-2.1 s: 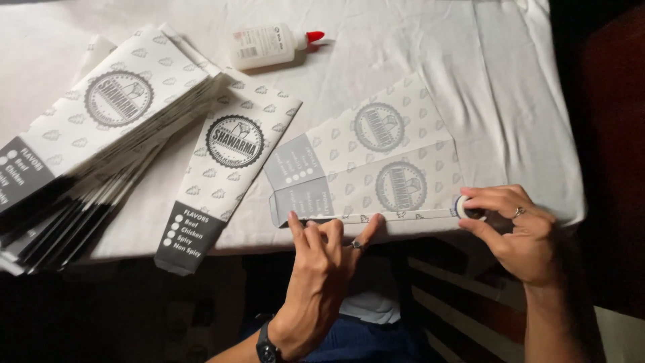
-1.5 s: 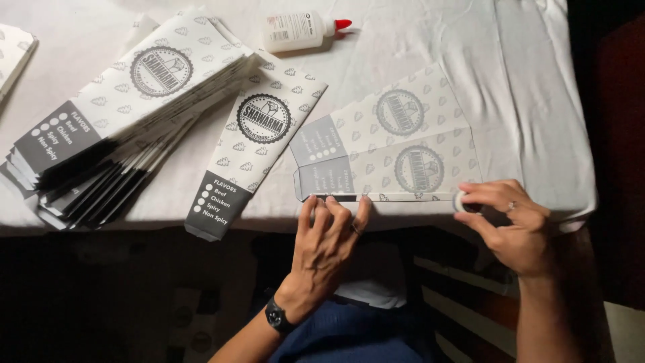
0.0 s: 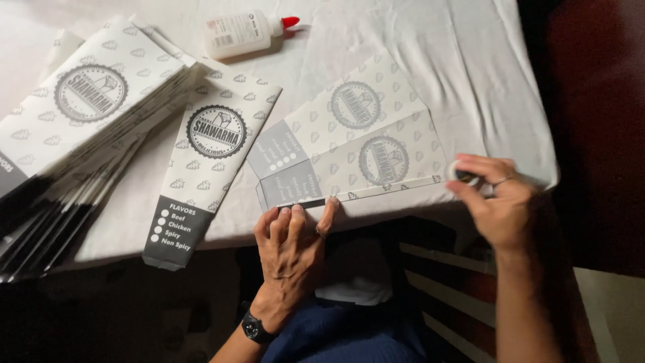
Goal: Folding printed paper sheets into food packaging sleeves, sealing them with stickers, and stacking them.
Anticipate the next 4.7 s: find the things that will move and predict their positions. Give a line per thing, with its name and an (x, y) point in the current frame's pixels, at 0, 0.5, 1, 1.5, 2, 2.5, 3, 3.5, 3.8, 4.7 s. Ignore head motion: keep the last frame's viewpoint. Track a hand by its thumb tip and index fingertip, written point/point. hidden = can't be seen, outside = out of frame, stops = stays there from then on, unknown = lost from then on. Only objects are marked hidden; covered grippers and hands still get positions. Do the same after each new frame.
small round white jar: (465, 173) (338, 204) (346, 199) (255, 211) (243, 204) (231, 197) stops
bunch of printed shawarma sheets: (350, 146) (359, 145) (342, 144) (342, 139) (368, 139) (385, 137) (394, 134) (385, 149) (379, 152) (378, 151)
left hand: (313, 214)/(332, 200) (338, 237)/(333, 195) (356, 207)/(345, 195) (264, 218)/(246, 202) (246, 205)/(240, 194) (332, 128)/(316, 104) (338, 105)/(337, 104) (361, 174)/(364, 180) (357, 185)/(358, 191) (329, 186)/(332, 190)
right hand: (447, 180)/(458, 165) (320, 217)/(325, 185) (372, 201)/(370, 188) (374, 200)/(371, 186) (400, 195)/(397, 191) (401, 213)/(405, 188) (400, 212)/(412, 191) (416, 186)/(422, 177) (421, 175)/(418, 174) (438, 174)/(436, 177)

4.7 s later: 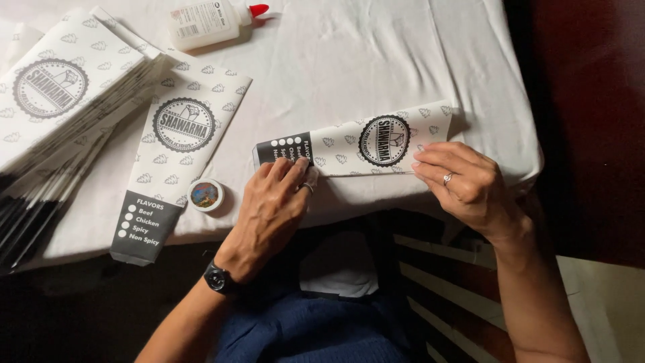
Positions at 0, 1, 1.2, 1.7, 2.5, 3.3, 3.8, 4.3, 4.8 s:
small round white jar: (207, 196) (207, 196) (207, 196) (207, 196) (207, 196) (293, 138) (392, 116) (302, 126) (307, 134)
bunch of printed shawarma sheets: (355, 144) (352, 147) (352, 149) (355, 150) (344, 149) (363, 154) (343, 150) stops
left hand: (305, 181)/(308, 186) (293, 175)/(296, 183) (301, 177)/(300, 188) (314, 192)/(320, 190) (334, 197)/(356, 172) (346, 210)/(364, 181) (326, 198)/(359, 169) (336, 209)/(368, 175) (336, 206)/(367, 172)
right hand: (417, 168)/(415, 170) (410, 169)/(414, 165) (419, 172)/(418, 176) (422, 175)/(412, 177) (354, 167)/(348, 159) (286, 153)/(276, 130) (392, 135)/(382, 107) (306, 147)/(292, 127) (308, 150)/(296, 131)

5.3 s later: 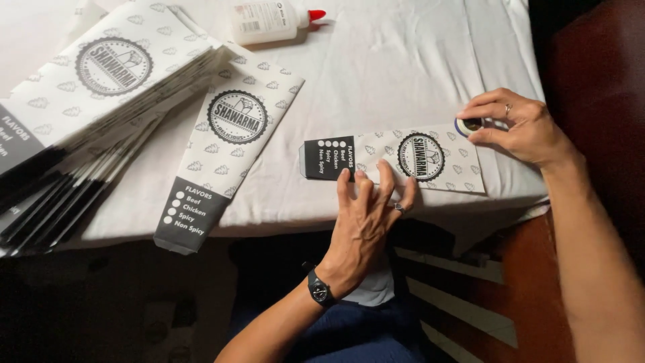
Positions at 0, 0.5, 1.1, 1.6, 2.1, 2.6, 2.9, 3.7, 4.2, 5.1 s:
small round white jar: (469, 124) (299, 158) (508, 129) (519, 133) stops
bunch of printed shawarma sheets: (395, 157) (413, 155) (408, 163) (398, 151) (412, 168) (408, 189) (520, 234) (460, 232) (421, 220) (452, 284)
folded printed shawarma sheet: hidden hidden hidden hidden hidden (457, 169) (434, 121) (479, 195) stops
left hand: (363, 201)/(410, 176) (378, 221)/(409, 195) (388, 200)/(418, 182) (379, 187)/(392, 179) (389, 150)/(375, 153) (378, 129)/(382, 134) (349, 56)/(337, 67) (387, 155)/(386, 145) (396, 204)/(389, 200) (390, 65)/(382, 69)
right hand: (469, 139)/(462, 115) (304, 173)/(283, 154) (501, 136)/(513, 93) (448, 173)/(448, 172) (428, 162)/(434, 153) (428, 158)/(435, 171) (593, 272)/(551, 264) (501, 222)/(490, 234) (442, 214)/(442, 199) (492, 316)/(487, 328)

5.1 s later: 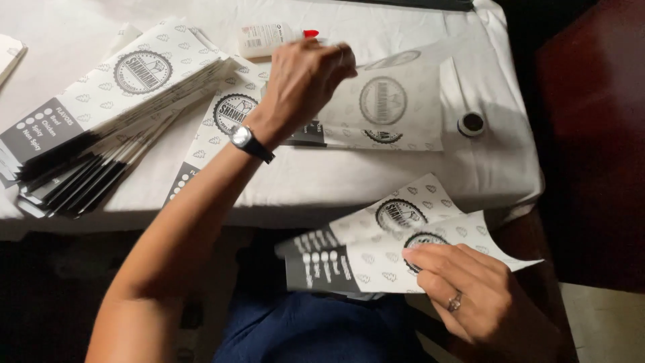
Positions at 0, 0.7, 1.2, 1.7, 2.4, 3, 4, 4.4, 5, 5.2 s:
bunch of printed shawarma sheets: (398, 245) (392, 217) (397, 198) (402, 189) (394, 251) (389, 214) (412, 239) (407, 221) (408, 203) (408, 207)
folded printed shawarma sheet: (373, 96) (360, 115) (360, 115) (360, 115) (360, 115) (360, 115) hidden hidden hidden hidden
folded printed shawarma sheet: hidden hidden hidden hidden hidden hidden (370, 92) (373, 102) (359, 105) (359, 105)
left hand: (357, 67)/(350, 71) (385, 205)/(376, 197) (370, 173)/(357, 188) (385, 186)/(381, 180) (358, 73)/(351, 77) (380, 200)/(360, 191) (356, 55)/(346, 58) (383, 112)/(362, 119) (386, 202)/(380, 193) (399, 197)/(390, 189)
right hand: (428, 270)/(427, 284) (412, 192)/(416, 200) (414, 189)/(415, 181) (426, 187)/(430, 181) (446, 276)/(429, 280) (404, 184)/(419, 193) (469, 289)/(454, 293) (453, 213)/(439, 219) (423, 199)/(427, 183) (435, 198)/(439, 161)

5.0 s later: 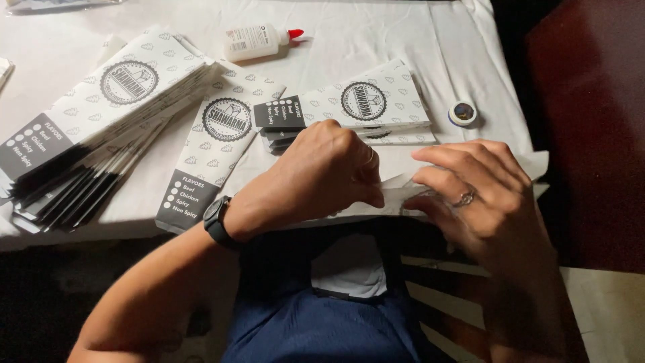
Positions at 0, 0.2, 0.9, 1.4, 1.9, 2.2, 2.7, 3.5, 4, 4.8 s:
bunch of printed shawarma sheets: (398, 200) (399, 204) (410, 219) (359, 100) (350, 112) (347, 117) (345, 118) (352, 115) stops
bunch of printed shawarma sheets: (215, 144) (215, 144) (215, 144) (215, 144) (215, 144) (215, 144) (215, 144) (177, 148) (86, 141) (332, 159)
left hand: (378, 199)/(371, 191) (389, 194)/(380, 186) (343, 114)/(307, 121) (269, 38)/(271, 48) (324, 150)/(317, 89) (303, 143)/(325, 98) (329, 143)/(326, 105) (242, 182)/(215, 163) (124, 181)/(137, 174) (312, 170)/(308, 174)
right hand: (412, 195)/(416, 178) (424, 193)/(426, 156) (478, 247)/(443, 229) (383, 88)/(369, 89) (372, 146)/(345, 84) (367, 157)/(352, 92) (350, 135)/(349, 97) (365, 143)/(391, 89) (369, 126)/(379, 88) (418, 140)/(437, 117)

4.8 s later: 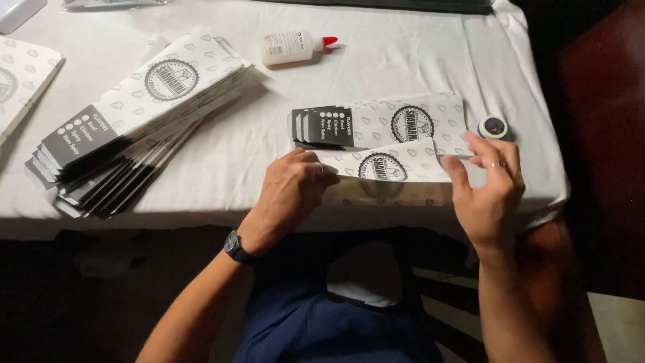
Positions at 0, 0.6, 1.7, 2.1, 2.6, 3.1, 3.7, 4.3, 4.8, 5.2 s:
bunch of printed shawarma sheets: (381, 173) (360, 201) (451, 231) (411, 207) (400, 214) (458, 279) (424, 215) (396, 215) (410, 208) (447, 285)
folded printed shawarma sheet: hidden hidden (403, 113) (389, 116) (389, 116) hidden hidden hidden hidden hidden
folded printed shawarma sheet: hidden hidden hidden hidden (404, 170) (393, 121) (391, 118) (391, 118) (391, 118) hidden
folded printed shawarma sheet: hidden hidden hidden hidden hidden hidden hidden hidden (393, 175) (401, 96)
left hand: (338, 178)/(333, 181) (353, 192)/(344, 186) (394, 133)/(394, 130) (378, 180)/(377, 184) (381, 161)/(355, 181) (369, 86)/(364, 88) (389, 193)/(368, 203) (381, 190)/(376, 189) (390, 156)/(390, 171) (377, 51)/(372, 57)
right hand: (448, 154)/(469, 133) (369, 182)/(373, 173) (473, 246)/(444, 230) (417, 181)/(410, 166) (434, 175)/(436, 189) (480, 327)/(462, 290) (456, 203)/(430, 201) (414, 194)/(419, 186) (443, 208)/(447, 222) (499, 289)/(463, 285)

